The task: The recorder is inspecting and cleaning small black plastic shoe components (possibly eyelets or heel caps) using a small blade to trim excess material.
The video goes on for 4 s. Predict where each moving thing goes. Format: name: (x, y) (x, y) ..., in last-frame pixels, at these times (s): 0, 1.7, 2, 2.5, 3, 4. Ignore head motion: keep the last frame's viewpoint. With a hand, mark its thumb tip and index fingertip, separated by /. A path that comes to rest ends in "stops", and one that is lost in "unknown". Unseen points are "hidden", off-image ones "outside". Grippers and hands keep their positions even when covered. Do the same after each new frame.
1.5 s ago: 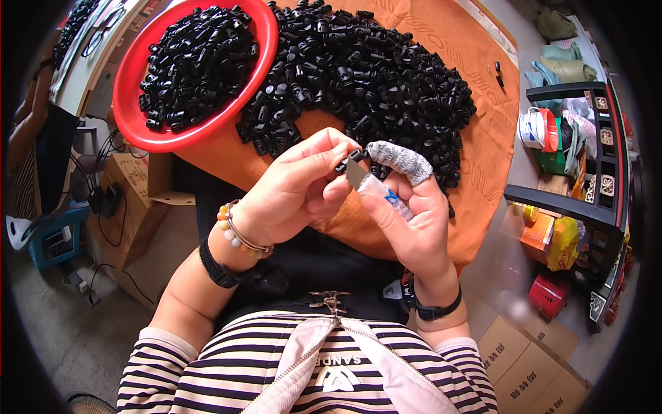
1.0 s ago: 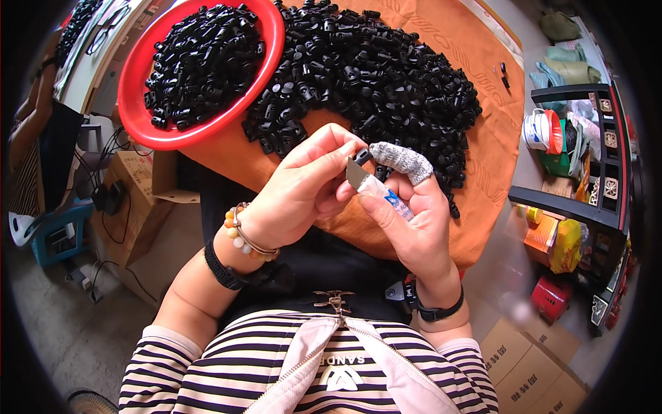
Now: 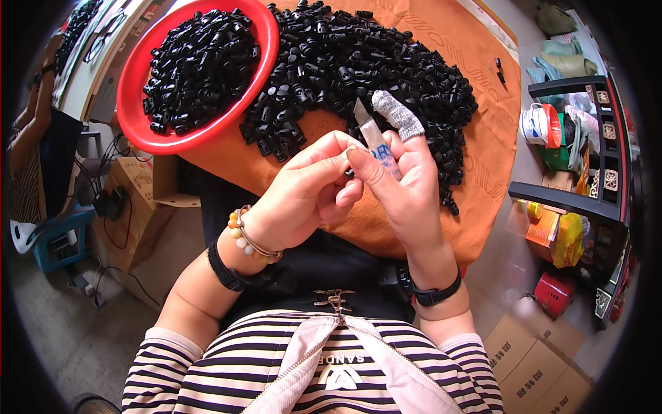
small knife with wrapped handle: (380, 148) (446, 194) (425, 184) (401, 150) (379, 176) (377, 176)
small black plastic part: hidden (416, 198) (385, 187) (355, 147) (359, 141) (353, 147)
left hand: (345, 148)/(358, 157) (380, 186)/(386, 166) (374, 185)/(374, 182) (341, 143)/(369, 132) (340, 140)/(364, 129) (332, 148)/(362, 136)
right hand: (363, 153)/(376, 105) (424, 209)/(443, 149) (392, 194)/(408, 126) (405, 157)/(410, 106) (366, 179)/(378, 138) (364, 182)/(375, 142)

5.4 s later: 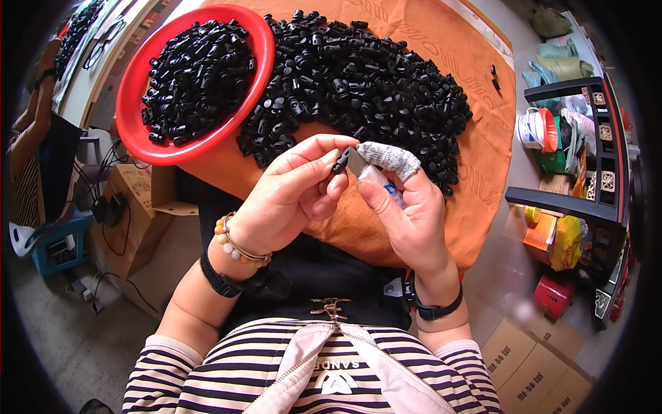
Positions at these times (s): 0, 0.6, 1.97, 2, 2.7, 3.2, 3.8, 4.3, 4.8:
small knife with wrapped handle: (379, 182) (376, 155) (459, 194) (459, 194) (414, 186) (411, 170) (389, 189) (380, 197) (378, 197)
small black plastic part: (341, 161) (345, 176) hidden hidden hidden hidden hidden hidden hidden
small black plastic part: hidden hidden hidden hidden (376, 177) (374, 187) (355, 163) stops
left hand: (329, 157)/(354, 144) (337, 166)/(360, 152) (292, 126)/(311, 104) (302, 135)/(322, 114) (363, 174)/(378, 164) (359, 185)/(371, 183) (343, 159)/(360, 150) (339, 157)/(354, 161) (336, 162)/(352, 163)
right hand: (364, 187)/(371, 152) (351, 158)/(370, 114) (448, 195)/(464, 168) (447, 196)/(462, 169) (383, 194)/(413, 143) (385, 173)/(402, 122) (375, 196)/(385, 156) (367, 199)/(376, 161) (366, 198)/(373, 164)

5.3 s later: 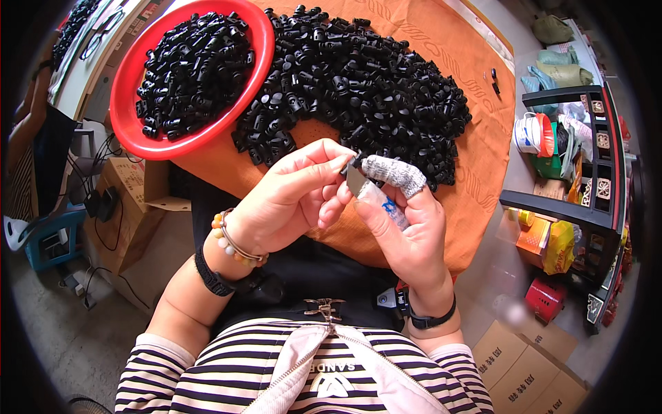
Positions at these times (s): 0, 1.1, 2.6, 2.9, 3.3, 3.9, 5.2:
small knife with wrapped handle: (378, 199) (378, 197) (376, 196) (401, 179) (404, 162) (465, 162) (444, 193)
small black plastic part: (353, 162) (351, 163) (349, 163) (354, 167) (362, 177) (293, 109) hidden
left hand: (336, 161)/(352, 163) (333, 159)/(350, 159) (334, 160)/(349, 162) (343, 159)/(356, 159) (345, 170)/(360, 174) (271, 117)/(290, 102) (380, 191)/(386, 186)
right hand: (364, 202)/(373, 167) (363, 201)/(371, 164) (362, 203)/(369, 165) (392, 190)/(407, 138) (385, 161)/(401, 115) (457, 158)/(461, 129) (423, 205)/(432, 148)

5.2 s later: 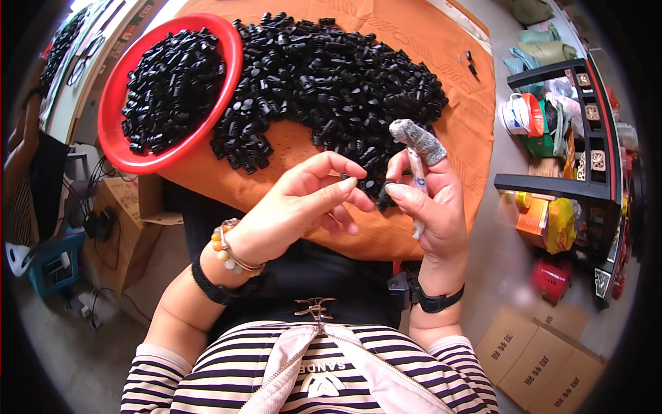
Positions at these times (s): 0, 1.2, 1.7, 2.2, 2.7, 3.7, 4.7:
small knife with wrapped handle: (418, 176) (366, 159) (344, 189) (341, 192) stops
small black plastic part: (386, 190) (331, 179) (310, 159) stops
left hand: (351, 181)/(359, 176) (320, 162)/(334, 163) (301, 143)/(314, 147) (301, 144)/(316, 145) (299, 147)/(309, 155) (299, 146)/(309, 150) (302, 147)/(309, 149)
right hand: (397, 190)/(401, 133) (349, 164)/(345, 125) (332, 204)/(339, 149) (327, 204)/(335, 154) (328, 203)/(329, 157) (325, 212)/(330, 154) (326, 207)/(331, 155)

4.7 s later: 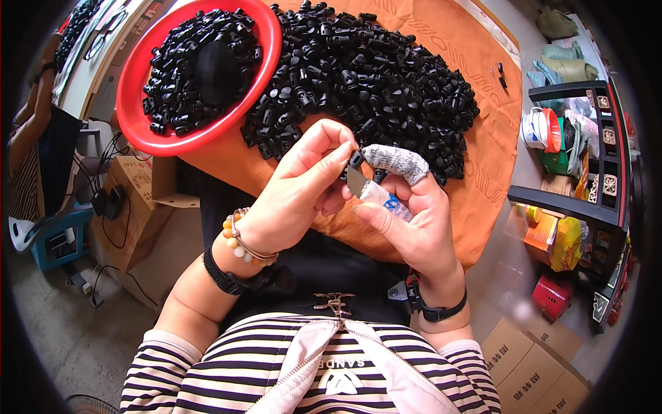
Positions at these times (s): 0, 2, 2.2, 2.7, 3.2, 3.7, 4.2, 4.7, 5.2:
small knife with wrapped handle: (380, 197) (374, 192) (373, 191) (387, 160) (380, 151) (409, 167) (466, 178) (456, 200) (457, 194)
small black plastic part: (353, 162) (356, 162) (356, 162) (352, 165) (347, 169) (237, 59) hidden hidden hidden
left hand: (345, 144)/(350, 147) (343, 143)/(355, 150) (340, 146)/(352, 153) (345, 148)/(356, 154) (345, 152)/(356, 152) (214, 71)/(232, 54) (257, 106)/(285, 88) (355, 171)/(367, 159) (374, 186)/(381, 171)
right hand: (364, 208)/(372, 155) (364, 196)/(370, 147) (365, 197)/(370, 152) (384, 169)/(389, 125) (362, 157)/(375, 114) (394, 170)/(403, 133) (458, 170)/(466, 148) (438, 203)/(458, 175) (426, 194)/(452, 157)

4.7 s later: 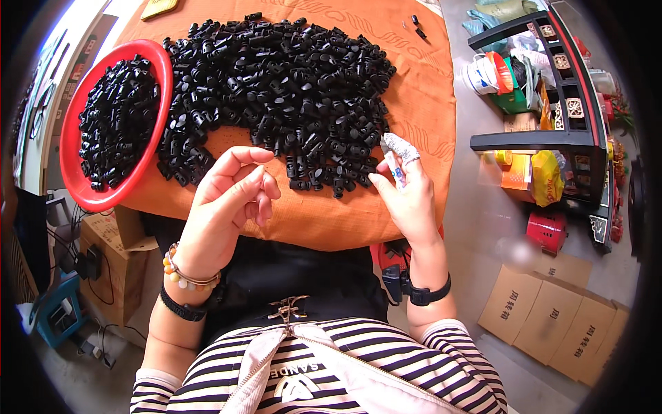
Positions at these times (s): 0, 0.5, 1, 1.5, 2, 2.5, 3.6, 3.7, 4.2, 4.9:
small knife with wrapped handle: (394, 168) (377, 163) (294, 155) (271, 191) (274, 192) (266, 192) (277, 183) (274, 187) (273, 192) (272, 196)
small black plastic part: hidden (338, 166) (244, 168) (242, 162) (243, 164) (243, 164) (238, 180) (238, 174) (241, 165) (239, 168)
left hand: (254, 174)/(268, 158) (279, 183)/(287, 165) (234, 165)/(256, 151) (225, 153)/(240, 149) (226, 158)/(240, 153) (226, 157)/(239, 150) (226, 164)/(241, 160) (224, 160)/(240, 157) stops
right hand: (375, 177)/(388, 142) (343, 173)/(362, 126) (289, 172)/(295, 122) (263, 198)/(266, 144) (265, 199)/(266, 154) (259, 204)/(259, 153) (269, 196)/(263, 152) (264, 201)/(264, 146) (263, 204)/(263, 150) (263, 209)/(262, 150)

